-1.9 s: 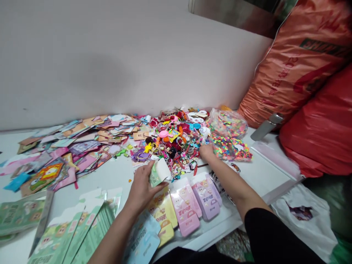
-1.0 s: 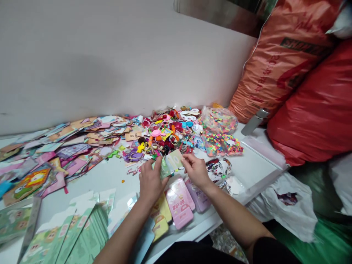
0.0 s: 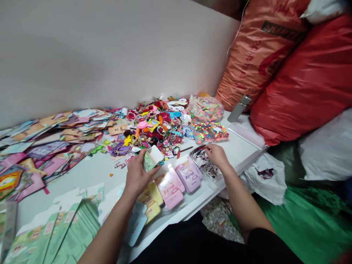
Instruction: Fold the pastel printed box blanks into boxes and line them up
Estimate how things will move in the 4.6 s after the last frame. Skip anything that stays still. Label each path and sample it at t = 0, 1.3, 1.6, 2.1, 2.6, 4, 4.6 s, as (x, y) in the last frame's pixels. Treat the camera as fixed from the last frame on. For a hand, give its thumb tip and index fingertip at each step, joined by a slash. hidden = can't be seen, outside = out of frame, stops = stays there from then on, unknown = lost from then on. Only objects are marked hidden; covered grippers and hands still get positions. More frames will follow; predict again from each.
green printed box: (152, 158) (162, 163) (165, 161) (169, 160) (165, 160) (155, 157) (154, 159)
small dark sticker: hidden (201, 154) (202, 147) (172, 152) (169, 154) hidden hidden
left hand: (160, 165)/(150, 150) (170, 168)/(161, 150) (172, 166)/(164, 149) (170, 166)/(168, 149) (167, 165)/(162, 150) (159, 163)/(150, 147) (159, 165)/(148, 150)
right hand: (205, 150)/(202, 149) (204, 156)/(204, 159) (204, 142)/(205, 143) (174, 150)/(173, 151) (171, 155)/(167, 152) (198, 129)/(197, 129) (188, 130)/(189, 131)

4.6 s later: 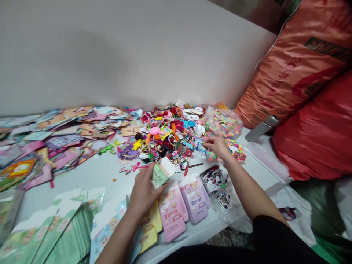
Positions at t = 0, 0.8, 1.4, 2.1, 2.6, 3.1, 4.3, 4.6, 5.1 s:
green printed box: (161, 173) (130, 184) (122, 178) (135, 178) (135, 184) (125, 181) stops
left hand: (165, 182)/(156, 161) (136, 194)/(122, 172) (129, 188)/(116, 168) (139, 191)/(127, 171) (138, 195)/(124, 178) (136, 192)/(110, 178) (116, 182)/(121, 175) stops
right hand: (202, 145)/(202, 146) (165, 154)/(164, 148) (167, 161)/(166, 161) (152, 158)/(158, 161) (138, 187)/(143, 191) (145, 165)/(145, 157) (126, 175)/(127, 177) (130, 180)/(126, 177) (128, 177)/(125, 178)

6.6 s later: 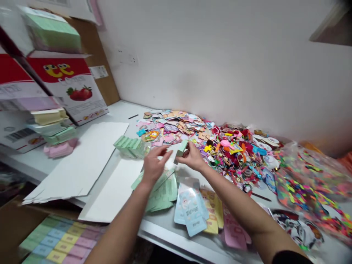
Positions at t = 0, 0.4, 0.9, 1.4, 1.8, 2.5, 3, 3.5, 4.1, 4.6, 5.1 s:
green printed box: (182, 150) (146, 143) (140, 143) (143, 145) (146, 143) stops
blue printed box: hidden hidden hidden hidden hidden hidden hidden (187, 207) (200, 206) (205, 195) (217, 165)
white cardboard tray: (114, 187) (114, 187) (114, 187) (117, 185) (122, 182) stops
pile of green box blanks: (159, 189) (159, 189) (159, 189) (159, 189) (153, 187) (170, 180) (168, 182) (170, 177) (168, 180) stops
left hand: (171, 152)/(170, 147) (129, 154)/(113, 143) (128, 152)/(120, 142) (125, 157)/(117, 145) (121, 162)/(119, 153) (169, 200)/(169, 186) (146, 155)/(145, 151) (170, 202)/(175, 184) (188, 204)/(201, 218) (216, 209)/(214, 189) (208, 160)/(209, 161)
right hand: (176, 159)/(183, 147) (142, 153)/(147, 141) (138, 151)/(142, 142) (143, 156)/(148, 143) (143, 188)/(145, 169) (165, 169)/(166, 155) (172, 168)/(171, 158) (193, 235)/(190, 197) (209, 225)/(200, 206) (202, 215)/(209, 192) (219, 171)/(216, 165)

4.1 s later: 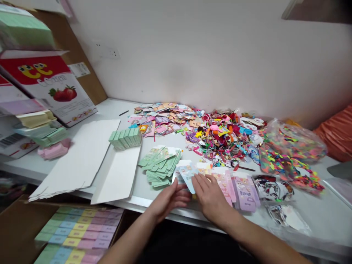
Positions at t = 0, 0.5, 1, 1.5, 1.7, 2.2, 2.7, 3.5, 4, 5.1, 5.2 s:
blue printed box: (188, 178) (191, 168) (201, 144) (200, 149) (199, 148) (199, 152) (198, 154) (194, 154) (198, 147) (208, 152) (201, 147)
left hand: (178, 177)/(190, 187) (198, 175)/(199, 162) (193, 140)/(195, 142) (197, 147)/(197, 149) (197, 146)/(197, 146) (196, 147)/(197, 148) (193, 154)/(196, 152) (191, 155)/(195, 152) (194, 136)/(191, 130) (211, 162)/(206, 141) (204, 155)/(199, 137)
right hand: (198, 192)/(189, 179) (189, 184)/(196, 167) (204, 149)/(202, 145) (207, 144)/(202, 148) (202, 146)/(201, 148) (201, 148)/(197, 148) (200, 155)/(197, 150) (198, 157)/(194, 150) (201, 159)/(200, 144) (213, 147)/(210, 156) (212, 139)/(209, 149)

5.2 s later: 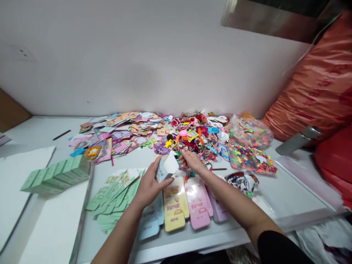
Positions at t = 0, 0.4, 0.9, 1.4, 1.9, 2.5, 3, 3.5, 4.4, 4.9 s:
blue printed box: (167, 168) (129, 170) (125, 170) (130, 172) (144, 174) (178, 170) (178, 171) (176, 172) (175, 173) (183, 173)
bunch of pastel cards: hidden hidden (138, 126) (139, 110) (195, 112) (211, 156) (209, 158) (211, 160) (218, 159) (218, 159)
left hand: (172, 177)/(163, 155) (135, 175)/(124, 156) (129, 178)/(120, 158) (134, 177)/(124, 160) (150, 182)/(140, 159) (184, 178)/(173, 157) (182, 180)/(175, 159) (181, 179)/(173, 160) (179, 179)/(172, 160) (185, 180)/(182, 162)
right hand: (180, 151)/(179, 163) (146, 139)/(149, 132) (144, 127)/(144, 125) (150, 114)/(148, 110) (200, 111)/(201, 109) (219, 149)/(220, 147) (211, 154)/(212, 155) (211, 151)/(213, 150) (193, 170)/(192, 161) (195, 178)/(187, 171)

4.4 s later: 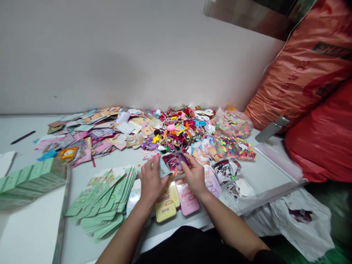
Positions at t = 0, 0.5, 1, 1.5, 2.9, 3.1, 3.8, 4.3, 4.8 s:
blue printed box: (164, 167) (172, 167) (174, 166) (175, 169) (151, 166) (150, 163) (158, 161) (158, 163) (158, 165)
purple card: (174, 161) (177, 164) (175, 166) (177, 168) (154, 163) (152, 161) (160, 158) hidden hidden
pink loop trinket: hidden hidden hidden hidden hidden (173, 154) (173, 144) (165, 158) hidden
left hand: (168, 173)/(160, 155) (174, 173)/(170, 156) (179, 174)/(173, 157) (181, 179)/(174, 159) (159, 171)/(147, 157) (157, 168)/(144, 155) (164, 167)/(152, 154) stops
right hand: (181, 162)/(180, 154) (183, 170)/(175, 165) (233, 166)/(229, 165) (232, 164)/(228, 165) (182, 153)/(180, 153) (171, 158)/(172, 153) (172, 142)/(173, 143) (167, 157)/(164, 159) (162, 166)/(159, 161)

